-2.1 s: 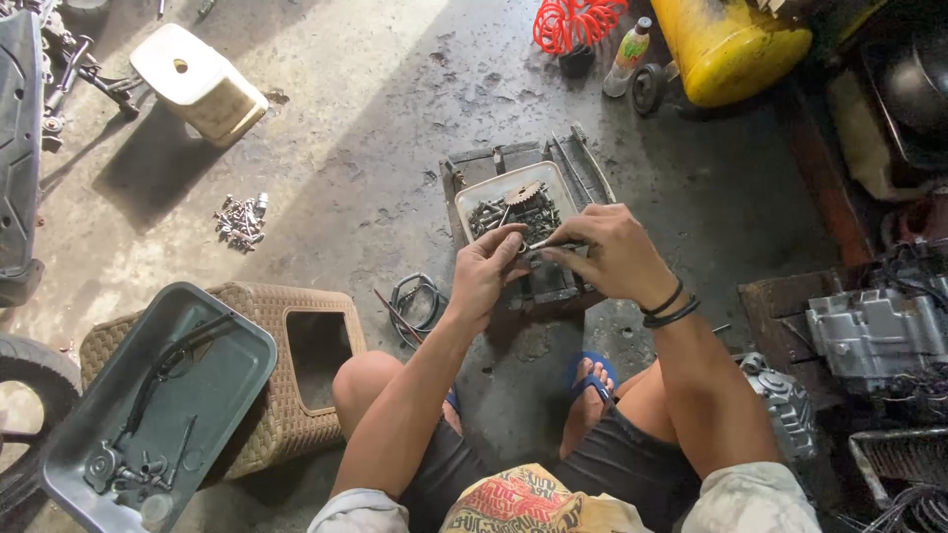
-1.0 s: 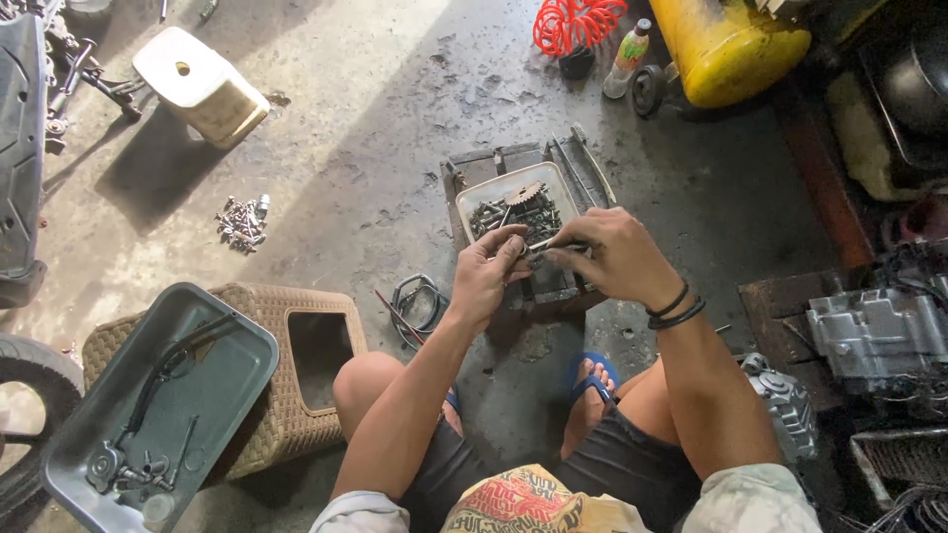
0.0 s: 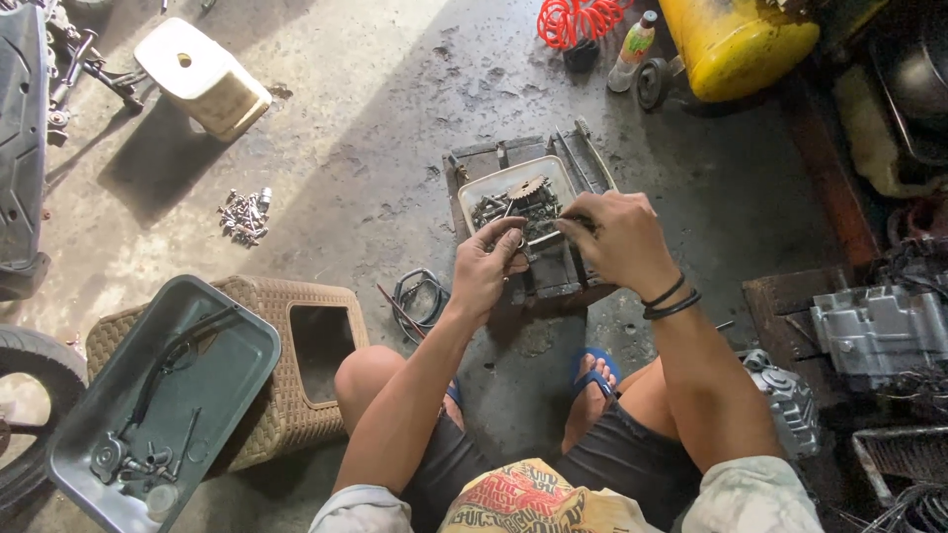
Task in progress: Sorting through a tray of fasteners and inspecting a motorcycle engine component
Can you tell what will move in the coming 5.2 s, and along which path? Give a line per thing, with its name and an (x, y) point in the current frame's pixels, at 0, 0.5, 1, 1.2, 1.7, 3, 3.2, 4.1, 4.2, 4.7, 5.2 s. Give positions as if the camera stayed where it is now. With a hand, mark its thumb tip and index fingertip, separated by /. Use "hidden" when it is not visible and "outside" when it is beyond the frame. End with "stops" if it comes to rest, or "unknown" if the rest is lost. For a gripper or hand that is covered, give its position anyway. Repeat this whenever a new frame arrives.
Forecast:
small dark cleaning brush: (572, 224) (565, 230) (567, 228) (562, 237) (559, 245) (593, 221) (571, 241) (579, 228) (587, 224) stops
left hand: (517, 232)/(521, 221) (517, 233)/(521, 221) (516, 231)/(520, 218) (517, 231)/(523, 220) (517, 232)/(510, 223) (531, 242)/(538, 234) (530, 239)/(538, 232) (528, 237)/(534, 227) (527, 238)/(533, 228) (526, 240)/(532, 229) (527, 241)/(536, 222)
right hand: (562, 226)/(565, 218) (556, 233)/(560, 228) (560, 233)/(563, 225) (553, 241)/(558, 233) (546, 250)/(551, 243) (574, 220)/(580, 219) (558, 243)/(562, 240) (562, 231)/(567, 226) (573, 225)/(576, 226) (573, 222)/(576, 217) (578, 223)/(583, 219)

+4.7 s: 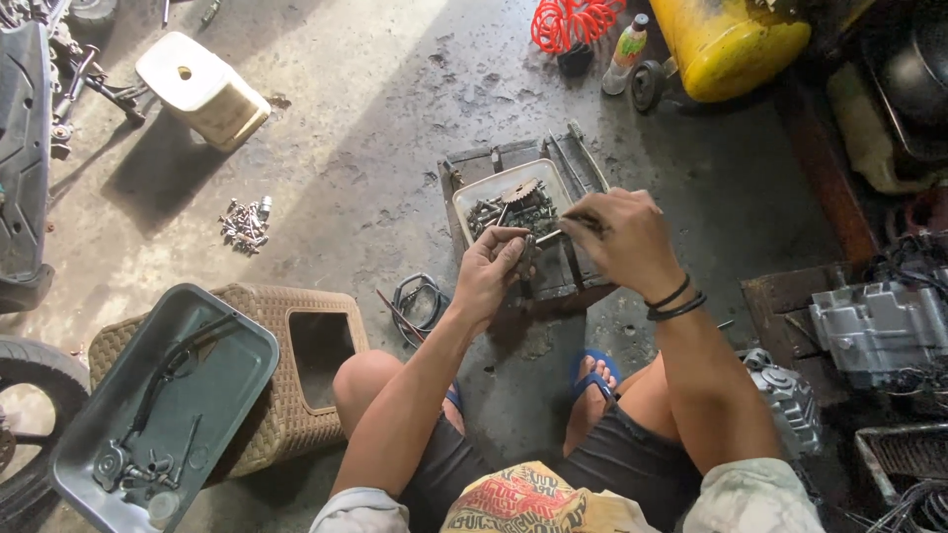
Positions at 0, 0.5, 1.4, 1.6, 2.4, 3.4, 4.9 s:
small dark cleaning brush: (578, 219) (581, 222) (585, 219) (566, 236) (562, 231) (558, 237) (572, 221)
right hand: (564, 224)/(567, 218) (569, 225)/(574, 221) (571, 224)/(574, 219) (560, 238)/(563, 232) (555, 235)/(559, 229) (544, 237)/(552, 234) (561, 220)/(570, 215)

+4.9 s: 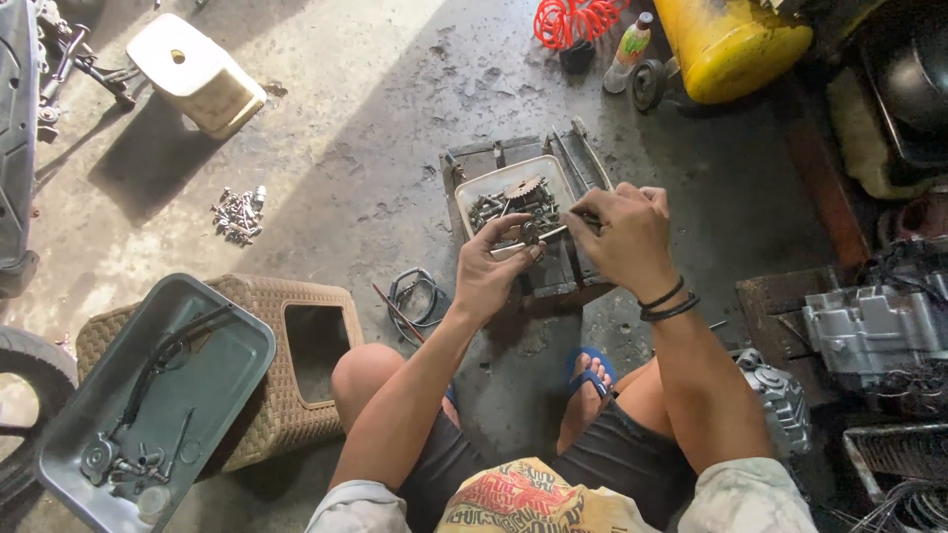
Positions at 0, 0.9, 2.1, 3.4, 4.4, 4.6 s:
left hand: (537, 250)/(524, 215) (545, 251)/(532, 216) (539, 247)/(533, 209) (519, 241)/(520, 208) (531, 247)/(514, 228) (530, 244)/(513, 227)

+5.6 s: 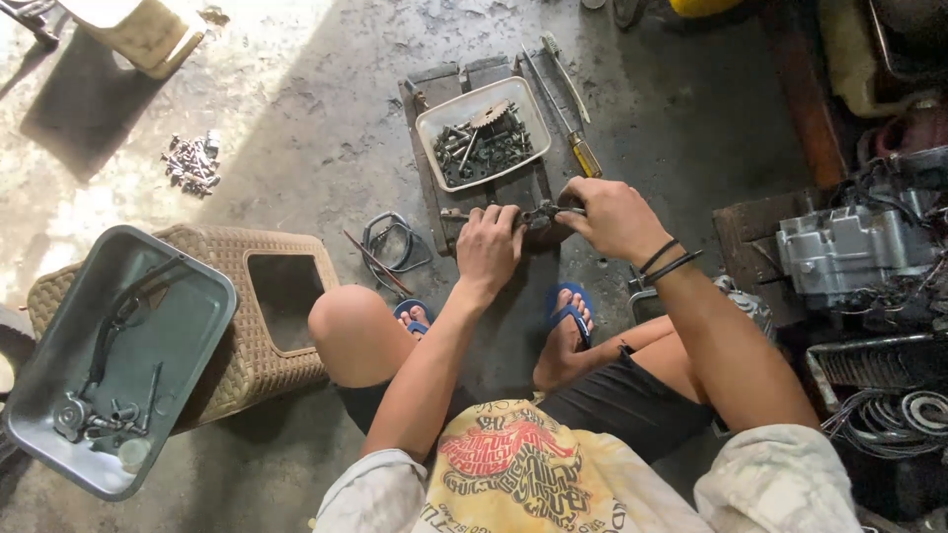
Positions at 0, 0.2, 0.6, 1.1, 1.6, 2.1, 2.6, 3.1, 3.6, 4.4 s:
small dark cleaning brush: (566, 209) (572, 202) (564, 211) (547, 219) (555, 213) stops
right hand: (561, 215)/(566, 201) (563, 205)/(565, 193) (553, 212)/(559, 205) (539, 224)/(544, 219) (549, 212)/(553, 209) (549, 206)/(550, 209) (552, 203)/(556, 210) (549, 207)/(555, 209) (551, 204)/(555, 208) (546, 211)/(552, 215)

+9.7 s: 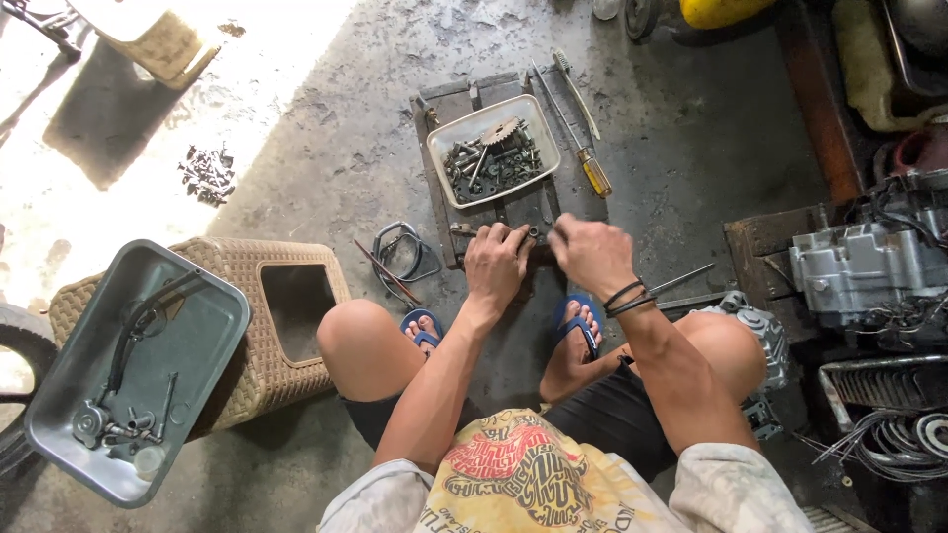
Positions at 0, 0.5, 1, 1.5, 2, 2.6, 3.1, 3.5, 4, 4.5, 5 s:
small dark cleaning brush: (558, 232) (558, 232) (573, 219) (565, 226) (560, 232) (559, 233) (655, 165) (645, 178) (578, 226) (583, 217) (580, 218)
left hand: (532, 241)/(526, 229) (532, 241)/(526, 229) (531, 242)/(526, 228) (532, 241)/(526, 229) (531, 242)/(525, 230) (532, 241)/(525, 229) (543, 244)/(541, 227) (536, 248)/(545, 236) stops
right hand: (554, 237)/(564, 236) (554, 236)/(560, 235) (565, 218)/(568, 218) (564, 227)/(568, 227) (556, 237)/(562, 235) (554, 233)/(560, 234) (667, 173)/(654, 173) (657, 178)/(648, 182) (567, 219)/(574, 224) (575, 211)/(588, 213) (573, 214)/(582, 217)

